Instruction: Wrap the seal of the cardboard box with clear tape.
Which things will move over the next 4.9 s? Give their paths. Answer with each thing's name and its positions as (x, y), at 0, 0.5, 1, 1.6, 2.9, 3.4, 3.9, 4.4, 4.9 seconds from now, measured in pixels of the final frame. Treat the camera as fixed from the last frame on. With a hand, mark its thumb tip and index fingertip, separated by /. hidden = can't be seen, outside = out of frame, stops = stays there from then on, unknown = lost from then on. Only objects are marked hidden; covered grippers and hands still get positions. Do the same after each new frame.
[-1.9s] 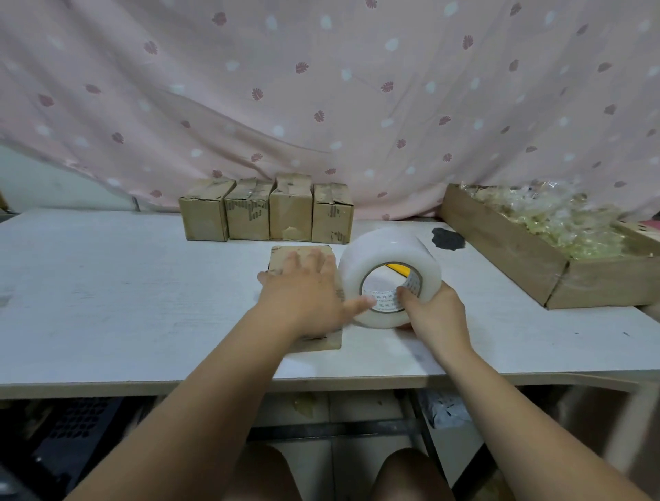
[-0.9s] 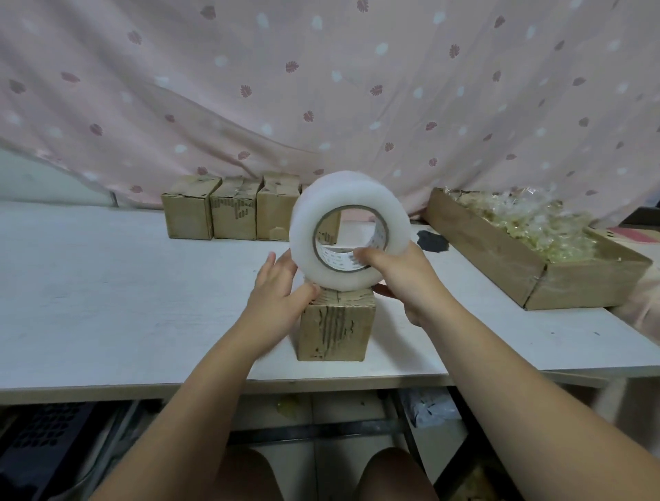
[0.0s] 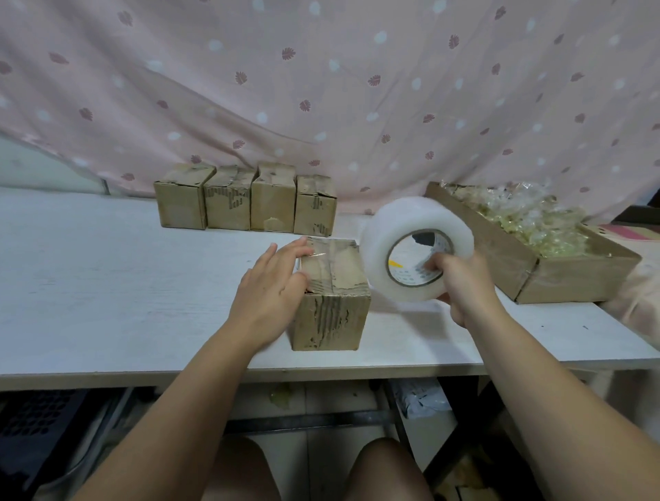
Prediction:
small brown cardboard box: (330, 294) (331, 294) (336, 297) (318, 287) (292, 295) (300, 296) (301, 294) (303, 285) (303, 290)
roll of clear tape: (417, 250) (417, 273) (414, 283) (398, 263) (334, 217) (352, 220) (388, 266) (385, 261) (348, 214)
left hand: (299, 270)/(315, 247) (301, 269)/(317, 245) (364, 248)/(344, 244) (327, 249)/(302, 214) (302, 266)/(271, 223) (310, 269)/(281, 227) (312, 269)/(282, 228) (278, 260)/(258, 233) (278, 236)/(278, 213)
right hand: (426, 265)/(427, 248) (426, 286)/(428, 271) (431, 289)/(431, 269) (411, 253)/(429, 246) (349, 227)/(352, 229) (365, 219)/(369, 220) (396, 254)/(401, 253) (400, 256)/(410, 249) (366, 224)/(382, 171)

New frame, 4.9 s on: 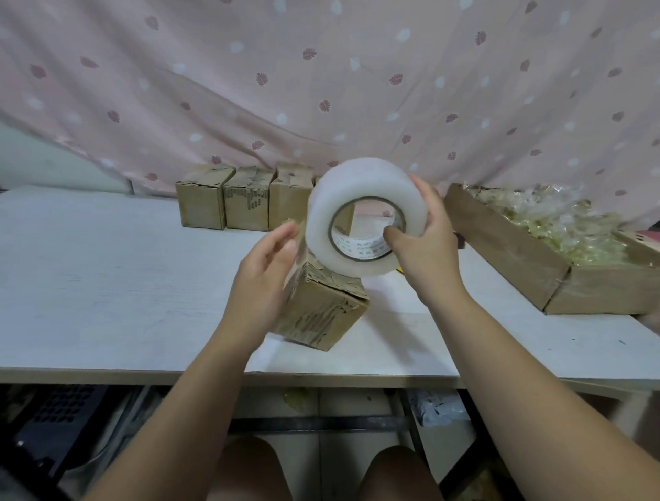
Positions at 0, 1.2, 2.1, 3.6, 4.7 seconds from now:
small brown cardboard box: (320, 294) (309, 291) (312, 292) (334, 310) (335, 307)
roll of clear tape: (367, 217) (375, 217) (388, 276) (357, 227) (421, 284)
left hand: (296, 239)/(296, 215) (291, 263)/(288, 222) (295, 263)/(313, 269) (339, 273)/(336, 262) (369, 279)/(352, 278)
right hand: (386, 228)/(404, 173) (396, 227)/(396, 199) (413, 276)/(410, 237) (351, 249)/(362, 233) (431, 295)/(439, 299)

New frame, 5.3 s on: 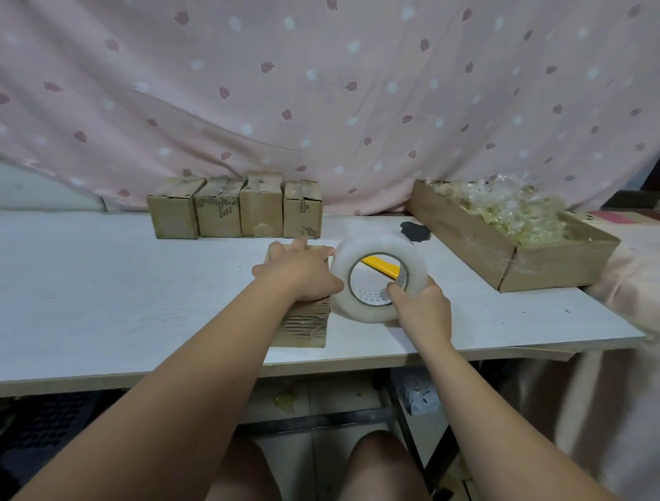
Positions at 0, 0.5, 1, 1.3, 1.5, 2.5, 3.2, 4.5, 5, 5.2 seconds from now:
small brown cardboard box: (302, 302) (321, 293) (299, 300) (303, 299) (304, 294) (316, 297) (309, 289) (291, 300) stops
roll of clear tape: (378, 275) (375, 227) (305, 214) (313, 213) (346, 210) (387, 270) (374, 237) (372, 268) (367, 271) (366, 267)
left hand: (336, 285)/(334, 247) (329, 241)/(318, 219) (294, 269)/(296, 243) (298, 267)/(289, 246) (298, 266)/(282, 234) (356, 267)/(322, 243) (308, 250)/(304, 221) (286, 269)/(266, 242) (332, 275)/(313, 239) (321, 273)/(308, 233)
right hand: (388, 283)/(397, 284) (380, 235)/(402, 211) (304, 242)/(325, 221) (325, 236)/(335, 215) (357, 229)/(381, 206) (392, 277)/(422, 239) (388, 236)/(418, 220) (379, 281)/(384, 278) (382, 282)/(391, 276) (380, 278)/(391, 273)

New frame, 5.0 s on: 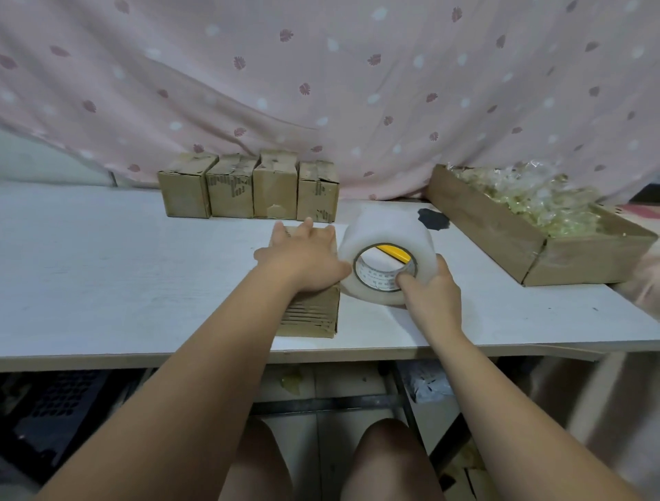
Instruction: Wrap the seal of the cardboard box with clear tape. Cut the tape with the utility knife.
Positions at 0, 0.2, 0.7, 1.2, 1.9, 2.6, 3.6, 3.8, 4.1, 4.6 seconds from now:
small brown cardboard box: (308, 290) (307, 287) (309, 272) (304, 280) (308, 277) (305, 277) (306, 276) (306, 276) (307, 276) (296, 271)
roll of clear tape: (386, 258) (386, 254) (352, 187) (311, 184) (389, 245) (393, 253) stops
yellow utility knife: (393, 252) (393, 252) (393, 252) (393, 252) (393, 252) (393, 252) (419, 202) (435, 155) (405, 140) (375, 160)
left hand: (351, 261)/(331, 222) (339, 259)/(326, 216) (307, 230)/(287, 197) (289, 228)/(296, 226) (287, 230)/(287, 211) (282, 233)/(290, 215) (282, 231)/(290, 213) (282, 232)/(290, 214) (285, 232)/(292, 215) (291, 227)/(303, 219)
right hand: (401, 270)/(411, 264) (400, 266)/(412, 261) (361, 197)/(377, 187) (320, 206)/(328, 203) (403, 259)/(411, 252) (442, 279)/(424, 249) (441, 221)/(430, 224) (463, 161)/(453, 172) (428, 136)/(419, 130) (375, 178)/(390, 169)

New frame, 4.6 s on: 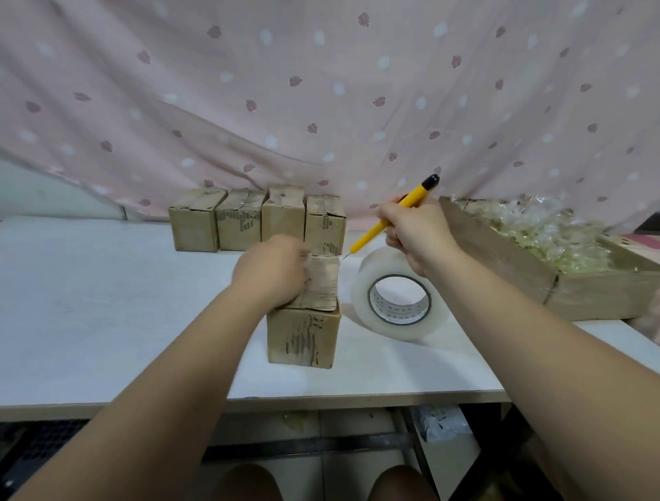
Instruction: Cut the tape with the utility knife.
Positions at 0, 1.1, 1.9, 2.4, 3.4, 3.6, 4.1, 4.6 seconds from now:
small brown cardboard box: (305, 310) (291, 286) stops
yellow utility knife: (392, 215) (419, 209) (389, 203) (399, 199) (390, 204) (391, 205) (378, 211) (378, 210)
left hand: (301, 266)/(312, 256) (360, 265)/(336, 271) stops
right hand: (384, 217)/(399, 210) (383, 207)/(396, 215) (361, 215)/(374, 216) (371, 214)/(379, 217) (363, 222)/(374, 223) (362, 225)/(375, 228) (355, 237)/(366, 239) (356, 233)/(364, 237)

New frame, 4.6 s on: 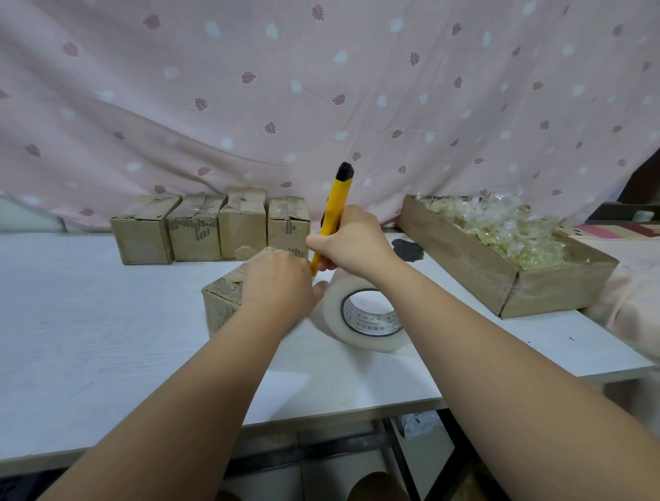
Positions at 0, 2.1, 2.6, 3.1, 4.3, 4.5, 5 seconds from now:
small brown cardboard box: (247, 295) (245, 294) (245, 294) (246, 295) (271, 306) stops
yellow utility knife: (331, 219) hidden (386, 296) stops
left hand: (326, 270)/(297, 278) (330, 268)/(294, 281) (329, 268)/(292, 282) (335, 268)/(294, 281) (299, 254)/(289, 258) (313, 267)/(291, 252) (307, 272)/(292, 258)

